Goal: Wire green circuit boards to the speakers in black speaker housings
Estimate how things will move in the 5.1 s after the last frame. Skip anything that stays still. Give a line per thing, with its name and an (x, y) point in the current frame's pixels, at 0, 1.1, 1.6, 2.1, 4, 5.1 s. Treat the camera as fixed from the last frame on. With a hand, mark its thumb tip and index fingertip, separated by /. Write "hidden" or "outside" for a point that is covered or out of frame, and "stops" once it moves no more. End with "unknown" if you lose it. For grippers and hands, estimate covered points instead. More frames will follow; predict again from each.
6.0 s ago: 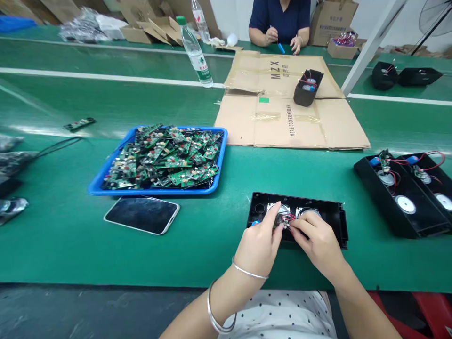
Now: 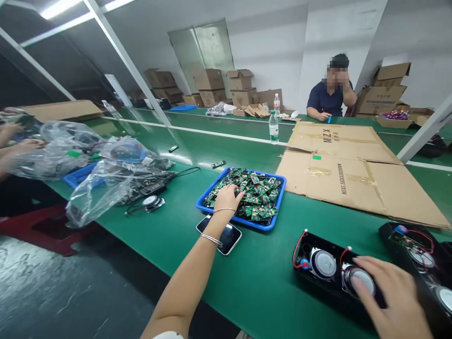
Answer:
green circuit board: hidden (296, 263) (298, 261) (249, 254) (214, 248) (269, 245)
left hand: (243, 192)/(241, 190) (293, 274)/(293, 247) (291, 272)/(290, 248) (238, 261)/(233, 246) (195, 254)/(195, 252) (263, 255)/(264, 245)

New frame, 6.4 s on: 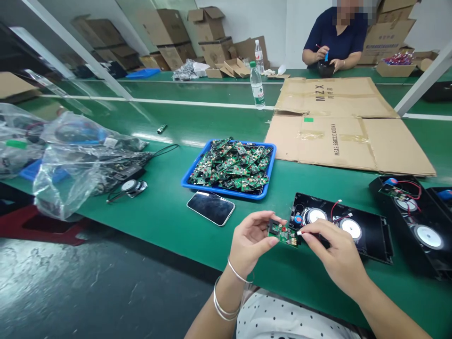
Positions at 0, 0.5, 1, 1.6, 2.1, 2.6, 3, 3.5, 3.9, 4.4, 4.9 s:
green circuit board: (285, 234) (288, 236) (288, 237) (292, 240) (310, 262) (320, 221) (322, 221) (324, 225) (322, 219) stops
left hand: (279, 240)/(273, 214) (293, 250)/(284, 224) (295, 253)/(289, 228) (297, 265)/(289, 219) (312, 266)/(314, 251) (319, 228)/(323, 213) (321, 226)/(328, 214) (320, 229)/(335, 223) (319, 222)/(324, 213) (322, 223)/(322, 211) (321, 225)/(325, 213)
right hand: (305, 232)/(301, 237) (301, 235)/(296, 242) (301, 235)/(295, 243) (300, 238)/(296, 245) (344, 220)/(342, 216) (334, 221)/(336, 218) (333, 223)/(327, 226) (329, 225)/(325, 219) (325, 221)/(326, 211) (342, 222)/(344, 220) (339, 226)/(333, 227)

